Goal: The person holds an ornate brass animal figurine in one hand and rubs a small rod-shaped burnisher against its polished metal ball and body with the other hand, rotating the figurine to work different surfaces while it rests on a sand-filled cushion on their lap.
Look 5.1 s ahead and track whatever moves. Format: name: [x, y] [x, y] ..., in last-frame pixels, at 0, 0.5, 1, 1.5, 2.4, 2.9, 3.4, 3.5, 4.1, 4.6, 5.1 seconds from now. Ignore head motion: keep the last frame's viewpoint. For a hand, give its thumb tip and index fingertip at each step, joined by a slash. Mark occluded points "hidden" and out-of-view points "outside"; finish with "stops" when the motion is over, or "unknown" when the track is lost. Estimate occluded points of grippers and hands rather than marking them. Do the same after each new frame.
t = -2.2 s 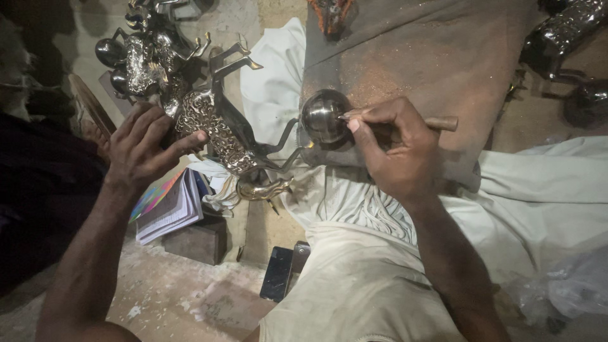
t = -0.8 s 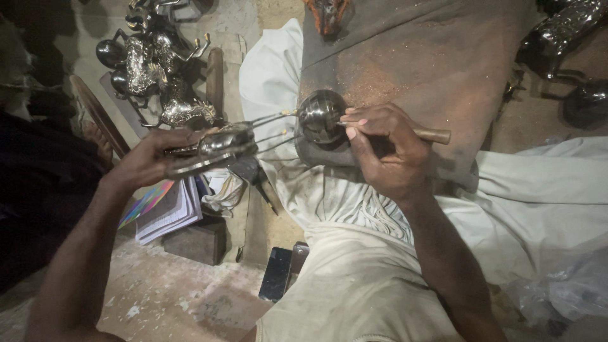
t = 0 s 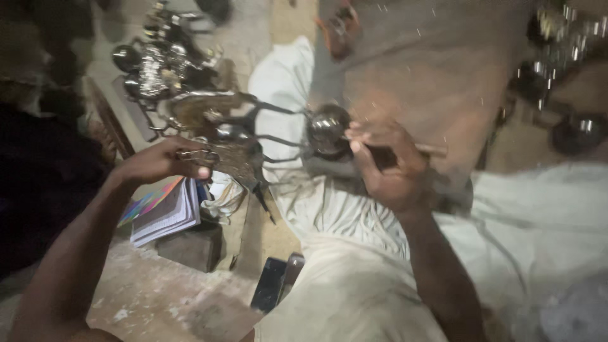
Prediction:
ornate brass horse figurine on ball: [226, 143] [244, 139] [236, 121] [230, 122] [230, 136] [229, 141] [227, 144] [227, 145] [229, 145] [228, 146] [226, 150]
rod-shaped burnisher with wooden handle: [399, 144] [407, 133] [409, 139] [408, 147] [408, 142] [412, 134] [409, 128] [410, 130] [409, 139] [409, 137] [407, 145]
left hand: [221, 174]/[227, 164] [202, 150]/[225, 106] [189, 132]/[197, 102] [190, 134]/[164, 74] [173, 153]/[193, 142] [180, 157]/[207, 154] [186, 165]/[198, 152] [187, 162]/[198, 149] [187, 165]/[194, 148] [181, 168]/[191, 146] [184, 176]/[183, 150]
right hand: [352, 137]/[364, 131] [367, 122]/[383, 110] [374, 131]/[388, 121] [375, 138]/[387, 129] [378, 137]/[393, 129] [374, 129]/[389, 122] [369, 126]/[381, 122] [370, 128]/[381, 123] [369, 135]/[379, 131] [368, 137]/[378, 132] [367, 144]/[375, 140]

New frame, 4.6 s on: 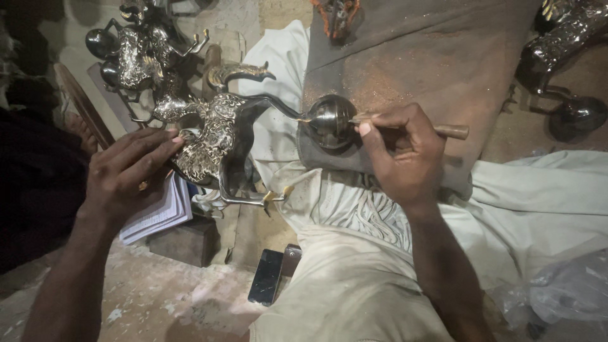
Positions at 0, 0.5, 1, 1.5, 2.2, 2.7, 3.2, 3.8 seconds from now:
ornate brass horse figurine on ball: [219, 138] [217, 142] [212, 144] [202, 136] [204, 129] [214, 114] [465, 100] [591, 92]
rod-shaped burnisher with wooden handle: [409, 126] [407, 135] [407, 137] [406, 142] [406, 145] [417, 120] [535, 205] [605, 212]
left hand: [170, 163]/[180, 139] [173, 171]/[171, 144] [169, 169]/[153, 148] [161, 157]/[129, 120] [156, 140]/[136, 100] [154, 124]/[135, 103] [395, 71]/[370, 17] [604, 163]/[583, 103]
right hand: [367, 126]/[377, 121] [365, 133]/[374, 130] [366, 134]/[375, 131] [365, 138]/[374, 134] [363, 140]/[372, 136] [381, 118]/[397, 113] [510, 184]/[537, 185] [589, 172]/outside

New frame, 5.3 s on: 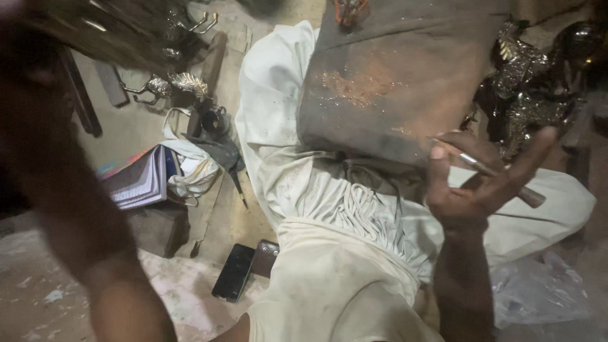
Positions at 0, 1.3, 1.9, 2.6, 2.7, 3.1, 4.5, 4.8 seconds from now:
ornate brass horse figurine on ball: hidden [246, 113] [244, 114] [244, 114] [243, 114] [244, 111] [237, 128] [233, 130]
rod-shaped burnisher with wooden handle: [486, 169] [411, 122] [405, 134] [402, 139] [400, 139] [399, 135] [409, 93] [405, 91]
right hand: [446, 154]/[542, 147] [370, 113]/[384, 109] [364, 124]/[372, 120] [363, 125]/[368, 122] [361, 128]/[367, 125] [362, 127]/[369, 122] [365, 95]/[381, 91] [362, 97]/[375, 95]

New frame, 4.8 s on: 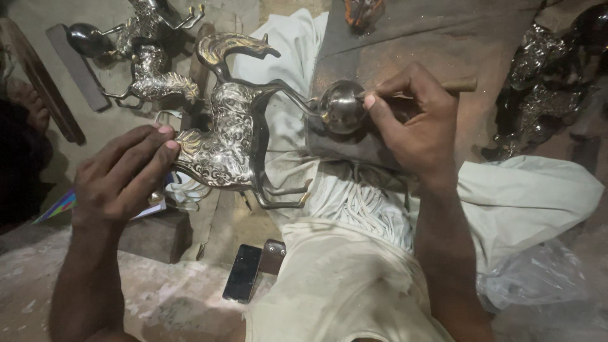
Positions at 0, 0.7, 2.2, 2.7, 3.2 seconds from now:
ornate brass horse figurine on ball: [231, 136] [225, 136] [206, 120] [199, 115] [205, 115]
rod-shaped burnisher with wooden handle: [418, 90] [414, 103] [407, 126] [405, 129] [402, 135]
left hand: [172, 152]/[174, 141] [168, 157]/[166, 136] [150, 137]/[128, 113] [148, 132]/[125, 95] [144, 128]/[125, 95]
right hand: [371, 97]/[384, 95] [367, 107]/[378, 103] [364, 123]/[376, 121] [363, 125]/[374, 123] [359, 127]/[371, 126]

